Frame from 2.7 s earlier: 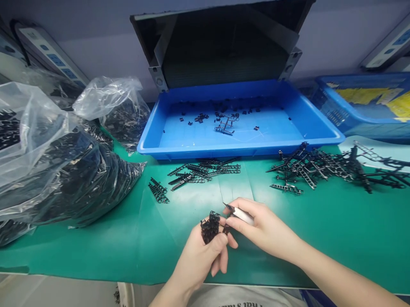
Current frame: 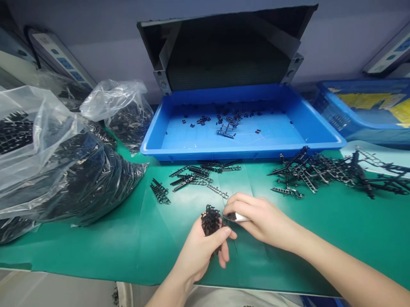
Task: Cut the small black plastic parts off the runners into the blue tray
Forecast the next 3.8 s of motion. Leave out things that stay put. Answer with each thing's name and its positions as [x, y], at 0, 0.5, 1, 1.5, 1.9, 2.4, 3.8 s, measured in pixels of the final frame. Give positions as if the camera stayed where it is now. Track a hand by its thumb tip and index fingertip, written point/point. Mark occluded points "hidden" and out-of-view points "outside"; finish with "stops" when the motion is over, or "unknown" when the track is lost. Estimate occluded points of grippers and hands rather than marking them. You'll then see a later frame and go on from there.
white-handled trimming knife: [239, 217] [230, 226] [228, 226] [231, 198] [237, 210] [235, 212] [225, 231]
bunch of black plastic strips: [211, 222] [203, 221] [204, 220] [190, 216] [185, 209] [205, 220] [204, 222]
black plastic strip with rings: hidden hidden hidden [218, 191] [218, 220] [218, 215] [216, 221]
left hand: [232, 224]/[229, 230] [222, 220]/[223, 233] [223, 219]/[219, 236] [206, 211]/[207, 216] [202, 206]/[199, 205] [223, 221]/[222, 229] [219, 226]/[218, 236]
right hand: [235, 216]/[225, 217] [232, 227]/[217, 217] [232, 227]/[217, 215] [225, 205]/[225, 193] [232, 212]/[222, 210] [225, 213]/[218, 208] [230, 233]/[213, 218]

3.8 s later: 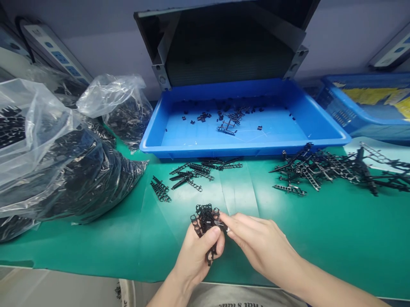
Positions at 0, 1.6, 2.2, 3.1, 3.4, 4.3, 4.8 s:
white-handled trimming knife: [227, 229] [268, 231] [270, 229] [274, 233] [269, 237] [266, 232] [242, 237]
bunch of black plastic strips: [206, 220] outside hidden hidden hidden hidden hidden
bunch of black plastic strips: hidden hidden hidden hidden hidden [238, 236] [231, 230]
small cluster of black plastic strips: [160, 189] [160, 189] [160, 189] [163, 193] [216, 209] [215, 201] [215, 201]
loose pile of black plastic strips: [193, 173] [193, 173] [206, 165] [222, 184] stops
right hand: [232, 231]/[214, 216] [256, 230]/[244, 219] [259, 227]/[247, 218] [262, 231]/[249, 221] [256, 236]/[242, 226] [248, 227]/[239, 228] [243, 242]/[227, 223]

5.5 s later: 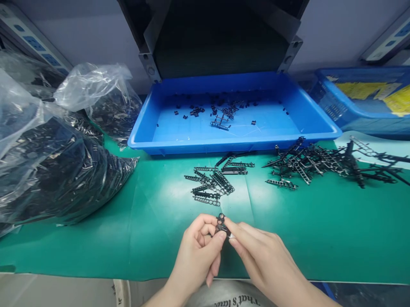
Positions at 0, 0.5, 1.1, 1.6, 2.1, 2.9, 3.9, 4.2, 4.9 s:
white-handled trimming knife: [231, 235] [230, 203] [230, 197] [233, 210] [225, 227] [219, 229] [228, 218] [225, 226] [220, 226]
bunch of black plastic strips: [221, 227] [201, 220] [173, 216] [203, 217] [202, 221] stops
black plastic strip with rings: hidden [208, 195] [208, 202] [213, 210] [214, 218] [210, 219] hidden hidden hidden
black plastic strip with rings: hidden hidden [216, 205] [216, 205] [216, 205] [216, 205] [215, 215] [215, 218] [212, 218]
left hand: [223, 227]/[220, 231] [202, 219]/[203, 226] [184, 207]/[187, 211] [214, 216]/[216, 227] [216, 220]/[214, 227] [212, 220]/[209, 230] [215, 218]/[215, 227] [217, 221]/[215, 229] [215, 218]/[211, 231]
right hand: [236, 238]/[219, 219] [225, 205]/[220, 194] [226, 198]/[219, 195] [228, 213]/[216, 203] [229, 229]/[213, 213] [223, 230]/[210, 214] [227, 220]/[214, 207] [229, 229]/[212, 214] [225, 228]/[210, 217]

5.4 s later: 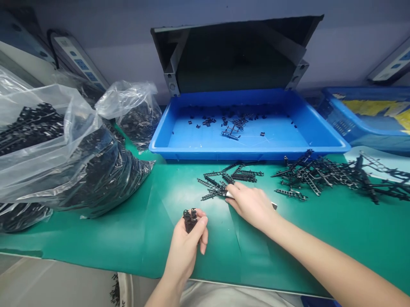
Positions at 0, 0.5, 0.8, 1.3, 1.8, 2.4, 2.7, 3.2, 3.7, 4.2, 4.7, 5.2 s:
white-handled trimming knife: [231, 194] [243, 199] [254, 215] [238, 222] [236, 226] [231, 202] [227, 193] [234, 205] [243, 218] [232, 224] [230, 225] [228, 225]
bunch of black plastic strips: [190, 220] [197, 216] [209, 219] [211, 222] [212, 225] [194, 217] [183, 210] [181, 209] [210, 219] [208, 219] [207, 220] [205, 222]
black plastic strip with rings: hidden [223, 203] [229, 220] [226, 215] [227, 218] hidden hidden hidden hidden hidden hidden hidden
black plastic strip with rings: hidden hidden hidden hidden hidden hidden [214, 202] [217, 202] [228, 219] [222, 216] stops
left hand: [205, 213]/[205, 218] [209, 208]/[210, 204] [224, 218]/[224, 215] [228, 218]/[227, 224] [229, 221]/[224, 219] [211, 212]/[209, 214] [197, 208]/[197, 208] [196, 204]/[194, 204] [228, 224]/[223, 223] [224, 221]/[221, 216] [223, 221]/[220, 220] [222, 221]/[217, 228]
right hand: [229, 197]/[228, 194] [241, 202]/[241, 203] [244, 216]/[240, 218] [241, 224]/[226, 210] [241, 228]/[224, 214] [225, 206]/[221, 190] [228, 193]/[223, 193] [230, 208]/[227, 201] [230, 221]/[225, 223] [236, 225]/[221, 212] [234, 228]/[221, 214] [232, 228]/[219, 214]

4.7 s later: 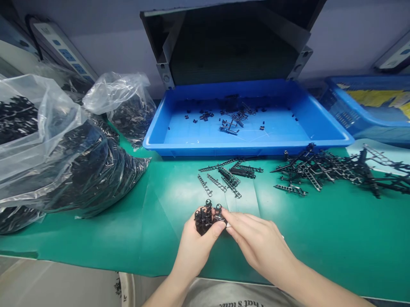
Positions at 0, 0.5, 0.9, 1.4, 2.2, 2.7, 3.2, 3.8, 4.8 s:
white-handled trimming knife: [228, 224] [226, 224] [244, 191] [256, 215] [234, 226] [230, 225] [239, 182] [250, 217] [238, 229]
bunch of black plastic strips: [204, 219] [203, 221] [194, 216] [198, 213] [210, 220] [207, 219] [200, 217] [216, 219] [213, 221]
black plastic strip with rings: hidden hidden [233, 187] [231, 226] [226, 218] [221, 215] hidden hidden hidden
black plastic strip with rings: hidden hidden hidden hidden hidden hidden [227, 177] [235, 222] [228, 219]
left hand: [221, 219]/[218, 218] [219, 219]/[215, 227] [206, 210]/[208, 216] [215, 214]/[211, 215] [227, 224]/[225, 226] [223, 220]/[217, 232] [217, 216]/[214, 216] [237, 229]/[229, 228] [229, 222]/[227, 233]
right hand: [232, 227]/[219, 213] [230, 227]/[216, 213] [236, 197]/[240, 193] [244, 216]/[241, 217] [237, 228]/[222, 213] [234, 227]/[222, 213] [237, 186]/[237, 183] [252, 220]/[240, 223] [241, 232]/[225, 214]

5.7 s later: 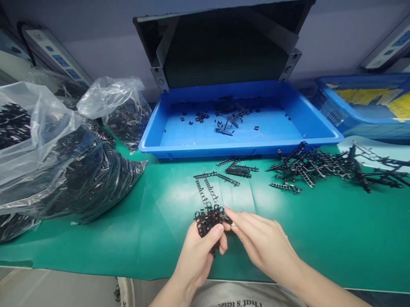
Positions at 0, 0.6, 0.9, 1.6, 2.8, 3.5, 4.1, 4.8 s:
white-handled trimming knife: [233, 224] [242, 220] [241, 219] [259, 191] [234, 221] [233, 223] [235, 219] [232, 231]
bunch of black plastic strips: [209, 222] [212, 223] [213, 225] [188, 207] [203, 216] [203, 217] [196, 216] [201, 225]
black plastic strip with rings: [228, 179] [228, 179] [228, 179] [237, 201] [225, 213] [224, 214] [214, 209] [221, 215]
left hand: [223, 221]/[227, 228] [228, 225]/[228, 236] [228, 228]/[228, 235] [204, 207]/[201, 206] [223, 218]/[221, 218] [222, 218]/[220, 220] [217, 216]/[213, 216] [223, 222]/[220, 227]
right hand: [237, 226]/[222, 211] [229, 222]/[222, 213] [227, 221]/[225, 223] [245, 192]/[245, 196] [238, 221]/[223, 211] [235, 223]/[222, 214] [238, 224]/[223, 213] [235, 230]/[214, 211]

